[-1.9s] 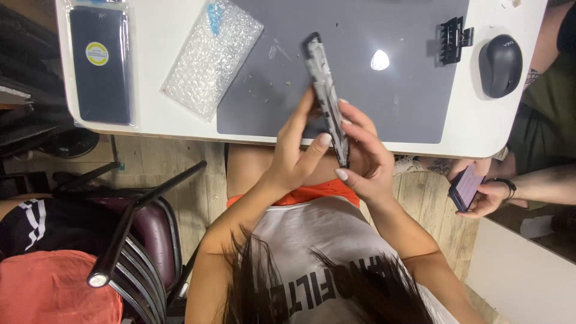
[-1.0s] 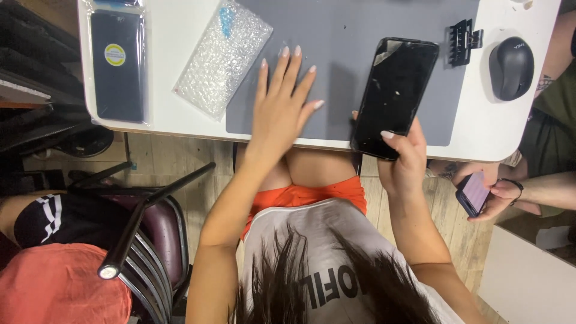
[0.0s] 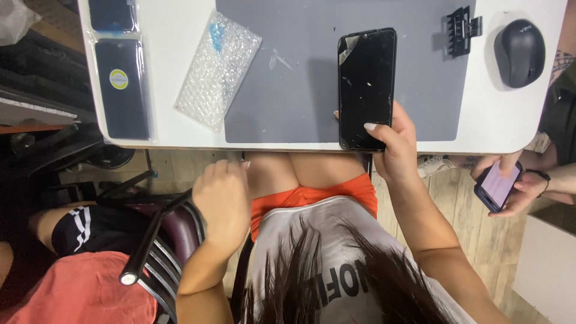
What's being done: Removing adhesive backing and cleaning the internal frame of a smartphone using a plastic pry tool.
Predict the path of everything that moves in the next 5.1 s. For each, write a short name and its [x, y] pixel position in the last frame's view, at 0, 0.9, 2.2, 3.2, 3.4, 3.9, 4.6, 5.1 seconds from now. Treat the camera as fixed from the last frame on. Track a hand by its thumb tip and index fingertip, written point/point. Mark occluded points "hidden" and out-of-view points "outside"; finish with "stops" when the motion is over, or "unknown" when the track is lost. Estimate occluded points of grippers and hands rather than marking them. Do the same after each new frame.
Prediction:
cracked phone screen with silver frame: [366, 89] [327, 99] [318, 114] [337, 84] [336, 87] [330, 92] [327, 114] [315, 122]
left hand: [246, 167]/[235, 177] [311, 163]/[292, 122] [290, 139]/[301, 148] [253, 144]/[252, 140] [269, 140]/[274, 138] [292, 149]/[297, 135] [320, 152]/[309, 144] [308, 144]/[305, 117]
right hand: [361, 127]/[362, 100] [333, 128]/[337, 100] [327, 99]/[323, 89] [353, 77]/[348, 60] [351, 80]/[346, 59] [346, 83]/[338, 60] [355, 75]/[300, 72] [367, 83]/[290, 85]

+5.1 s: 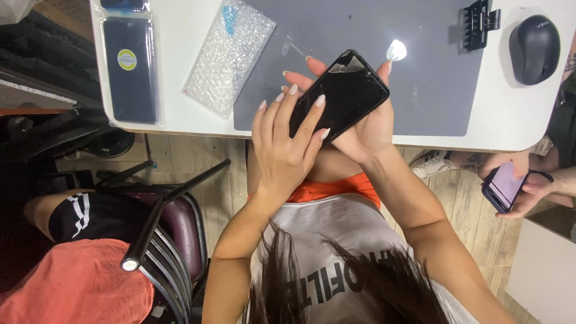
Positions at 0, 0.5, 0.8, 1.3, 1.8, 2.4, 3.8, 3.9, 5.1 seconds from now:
cracked phone screen with silver frame: [331, 103] [326, 107] [313, 111] [211, 114] [239, 141] [294, 126] [338, 77] [336, 72] [379, 44]
bubble wrap pouch: [229, 57] [229, 57] [229, 57] [229, 57] [229, 57] [229, 57] [229, 57] [229, 57] [274, 79]
left hand: [322, 127]/[320, 100] [311, 119]/[275, 89] [316, 151]/[289, 105] [246, 159]/[233, 103] [280, 181]/[225, 131] [279, 162]/[308, 145] [242, 141]/[230, 145] [268, 154]/[258, 148] [273, 114]/[243, 69]
right hand: [389, 64]/[307, 64] [395, 67]/[316, 62] [336, 86]/[302, 77] [341, 90]/[349, 64] [273, 172]/[267, 169] [338, 120]/[340, 94] [359, 74]/[360, 69] [356, 71]/[358, 64] [408, 56]/[411, 34]

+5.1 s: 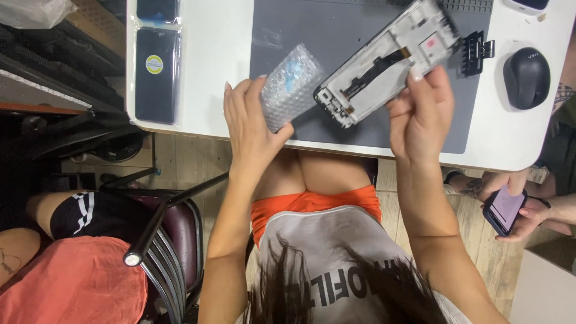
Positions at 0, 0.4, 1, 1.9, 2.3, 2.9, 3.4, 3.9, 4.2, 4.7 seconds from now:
cracked phone screen with silver frame: [387, 61] [406, 45] [364, 68] [333, 97] [332, 100] [347, 85] [325, 91] [336, 68] [311, 70] [308, 85]
bubble wrap pouch: [290, 88] [307, 105] [309, 107] [292, 114] [297, 114] [315, 102] [304, 101] [320, 78] [304, 74] [300, 89]
left hand: [285, 120]/[263, 76] [295, 129]/[281, 91] [309, 136]/[284, 89] [328, 129]/[293, 77] [335, 131]/[296, 73] [356, 131]/[310, 60] [343, 119]/[313, 60] [337, 108]/[291, 52] [332, 101]/[290, 58] [336, 108]/[278, 66]
right hand: [413, 73]/[416, 54] [426, 48]/[432, 42] [381, 73]/[401, 47] [343, 113]/[366, 85] [362, 117]/[391, 80] [394, 90]/[420, 59] [362, 95]/[382, 71] [370, 68]/[389, 46] [314, 91]/[315, 70] [323, 77]/[328, 80]

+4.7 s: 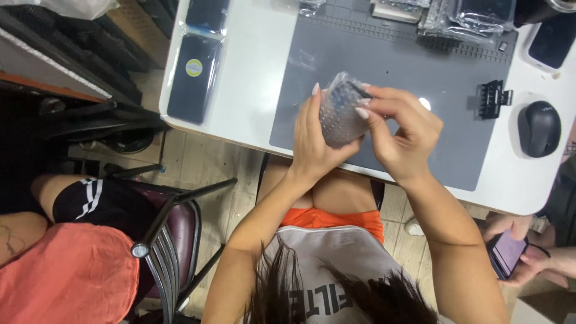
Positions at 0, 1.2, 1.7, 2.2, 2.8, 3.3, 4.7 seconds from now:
cracked phone screen with silver frame: [345, 108] hidden outside stops
bubble wrap pouch: [343, 112] outside stops
phone screen with black frame: [484, 11] [484, 11] outside outside [362, 100] [345, 90] [351, 83]
clear plastic sleeve: [483, 14] [483, 14] outside outside [369, 95] [359, 88] [335, 82]
left hand: [361, 133]/[315, 88] outside outside/[440, 13] outside/[392, 4] [365, 144]/[371, 88] [345, 103]/[330, 68] [301, 92]/[307, 60]
right hand: [360, 103]/[364, 106] [384, 85]/[389, 98] [386, 83]/[395, 99] [398, 72]/[393, 70] [373, 103]/[381, 93] [405, 74]/[409, 72] [401, 78]/[403, 75]

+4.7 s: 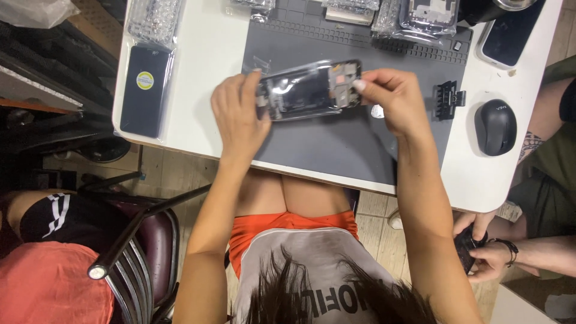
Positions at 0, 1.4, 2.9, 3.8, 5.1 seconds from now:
phone screen with black frame: [311, 91] [286, 98] [316, 116] [344, 89] [323, 101]
clear plastic sleeve: [292, 92] [235, 97] stops
left hand: [260, 102]/[258, 72] [277, 75]/[283, 69] [307, 111]/[311, 105] [313, 114]/[316, 108] [310, 109]/[308, 114]
right hand: [358, 85]/[359, 82] [330, 114]/[333, 97] [319, 104]/[317, 98] [356, 74]/[348, 76] [330, 96]/[327, 82]

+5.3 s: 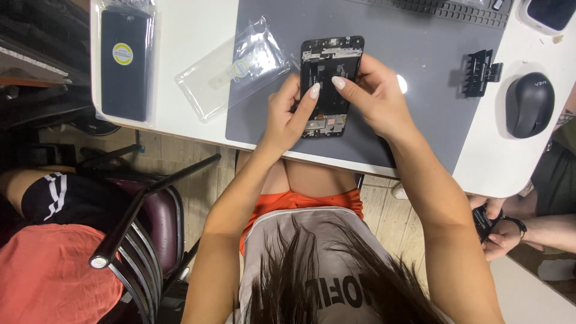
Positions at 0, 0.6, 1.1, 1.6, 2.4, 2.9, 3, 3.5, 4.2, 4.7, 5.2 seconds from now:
phone screen with black frame: [328, 86] [296, 71] [297, 77] [293, 87] [301, 99] [303, 101] [306, 101] [300, 98] [297, 96] [297, 97] [310, 105]
white plastic pry pick: [401, 84] [393, 83] [360, 94] [321, 106] [326, 104] [327, 104] [328, 101] [329, 100] [324, 110] [324, 108] [336, 93]
left hand: [315, 90]/[312, 97] [284, 71]/[281, 88] [282, 75]/[273, 62] [297, 91]/[287, 61] [311, 102]/[305, 82] [312, 100]/[307, 80] [315, 101]/[308, 79] [307, 99]/[301, 78] [304, 97]/[295, 75] [304, 98]/[295, 73] [319, 107]/[309, 84]
right hand: [337, 79]/[331, 66] [380, 96]/[396, 71] [380, 91]/[407, 87] [326, 104]/[321, 107] [328, 103]/[339, 129] [328, 102]/[336, 129] [331, 99]/[337, 129] [332, 98]/[342, 127] [327, 103]/[335, 131] [328, 104]/[335, 133] [345, 89]/[348, 117]

